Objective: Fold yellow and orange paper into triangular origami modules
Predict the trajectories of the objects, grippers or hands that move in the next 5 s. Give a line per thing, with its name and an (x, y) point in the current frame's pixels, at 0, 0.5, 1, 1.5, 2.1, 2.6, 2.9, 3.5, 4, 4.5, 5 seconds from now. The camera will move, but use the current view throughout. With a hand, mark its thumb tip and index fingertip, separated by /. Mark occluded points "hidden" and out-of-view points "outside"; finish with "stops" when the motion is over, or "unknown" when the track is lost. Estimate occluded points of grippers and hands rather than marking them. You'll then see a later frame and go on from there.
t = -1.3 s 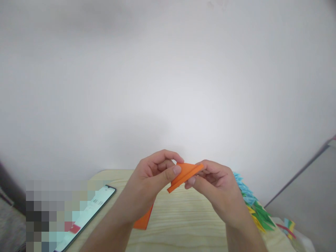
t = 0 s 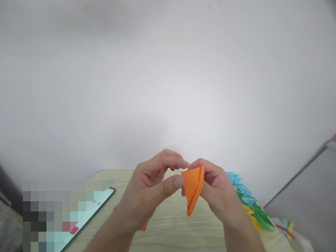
folded orange origami paper: (193, 185) (194, 184) (189, 181) (182, 175) (186, 165) (187, 163) (190, 166) (190, 169) (188, 177) stops
left hand: (183, 179)/(188, 171) (185, 180)/(189, 173) (182, 172)/(184, 170) (178, 164)/(179, 168) (182, 169)/(184, 170) (182, 169)/(180, 169) (181, 171)/(181, 172) (177, 170)/(183, 173) (178, 173)/(180, 179) (179, 173)/(180, 180) (179, 176)/(181, 182)
right hand: (184, 181)/(188, 180) (182, 181)/(188, 169) (188, 175)/(188, 168) (190, 171)/(182, 172) (187, 170)/(187, 174) (186, 173)/(188, 174) (184, 172)/(182, 171) (186, 175)/(186, 179) (183, 174)/(185, 173) (184, 175)/(184, 174) (184, 176)/(185, 177)

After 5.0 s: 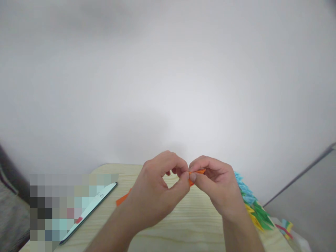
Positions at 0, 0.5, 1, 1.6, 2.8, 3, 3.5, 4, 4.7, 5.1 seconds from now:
folded orange origami paper: (195, 176) (197, 169) (197, 169) (194, 164) (175, 242) outside outside outside outside outside
left hand: (184, 174)/(186, 180) (190, 175)/(195, 174) (188, 172)/(192, 175) (187, 168)/(187, 173) outside/(168, 241) outside outside outside outside outside
right hand: (190, 174)/(191, 175) (199, 164)/(201, 164) (198, 163)/(199, 163) (193, 166)/(192, 160) (180, 245)/(178, 232) outside outside outside outside outside

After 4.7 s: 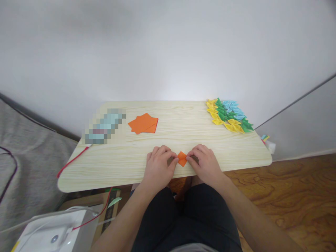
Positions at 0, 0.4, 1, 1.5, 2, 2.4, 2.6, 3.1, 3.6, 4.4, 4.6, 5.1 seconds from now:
folded orange origami paper: (182, 159) (182, 159) (181, 159) (183, 159) (181, 160) (181, 159) (181, 159) (182, 160) (183, 160) (191, 157) (194, 156) (186, 158)
left hand: (177, 158)/(177, 159) (178, 157)/(176, 159) (178, 156)/(176, 158) (178, 157)/(180, 156) (176, 157)/(180, 156) (175, 157)/(179, 151) (176, 158)/(179, 151) (178, 157)/(182, 152) (176, 158)/(182, 154) (184, 155)/(187, 157) (186, 155)/(187, 156) (181, 162)/(185, 161)

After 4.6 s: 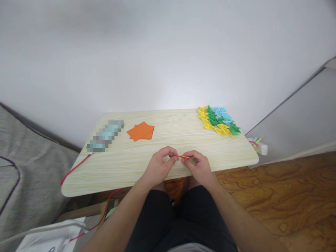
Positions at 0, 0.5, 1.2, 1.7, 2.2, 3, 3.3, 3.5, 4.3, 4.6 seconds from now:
folded orange origami paper: (183, 157) (178, 160) (176, 159) stops
left hand: (176, 156)/(177, 157) (173, 163)/(177, 162) (172, 162)/(172, 163) (171, 160)/(170, 162) (171, 158)/(170, 162) (170, 159)/(174, 156) stops

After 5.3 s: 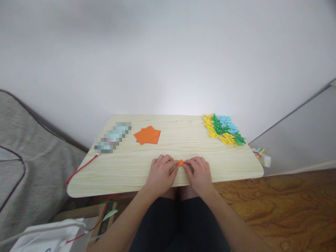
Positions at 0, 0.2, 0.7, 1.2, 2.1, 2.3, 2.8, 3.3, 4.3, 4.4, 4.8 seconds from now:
folded orange origami paper: (181, 163) (181, 160) (187, 104) (188, 73) (181, 77) (181, 73) (177, 72) (178, 79) (179, 95) (179, 95) (179, 89)
left hand: (178, 167)/(181, 163) (180, 162)/(182, 162) (182, 107)/(185, 106) (182, 80)/(185, 73) (173, 77)/(177, 71) (177, 73)/(174, 65) (178, 70)/(179, 72) (175, 75)/(177, 77) (176, 92)/(179, 98) (176, 91)/(179, 98) (177, 85)/(180, 90)
right hand: (185, 165)/(184, 164) (187, 161)/(185, 161) (192, 101)/(189, 105) (191, 73)/(190, 67) (182, 73)/(182, 74) (183, 70)/(182, 71) (183, 73)/(179, 71) (182, 80)/(182, 83) (181, 94)/(179, 99) (182, 94)/(179, 99) (182, 89)/(178, 92)

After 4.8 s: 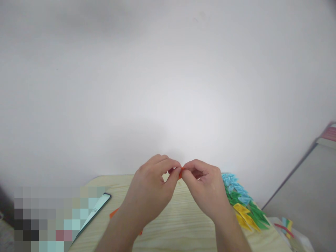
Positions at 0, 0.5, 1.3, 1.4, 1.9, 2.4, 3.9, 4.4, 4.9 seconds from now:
folded orange origami paper: (181, 172) (181, 169) (183, 170) (184, 172) (185, 179) (188, 169) (181, 165) (181, 166) (186, 170)
left hand: (178, 169)/(182, 173) (177, 163)/(181, 165) (176, 163)/(180, 162) (178, 165)/(183, 165) (182, 167)/(184, 163) (184, 168)/(190, 165) (181, 168)/(176, 171) (183, 168)/(178, 172) (181, 170)/(176, 178)
right hand: (184, 171)/(180, 177) (188, 166)/(184, 168) (186, 163)/(183, 170) (186, 164)/(183, 172) (182, 173)/(183, 179) (187, 165)/(186, 172) (178, 175)/(178, 176) (179, 174)/(182, 178) (181, 174)/(183, 177)

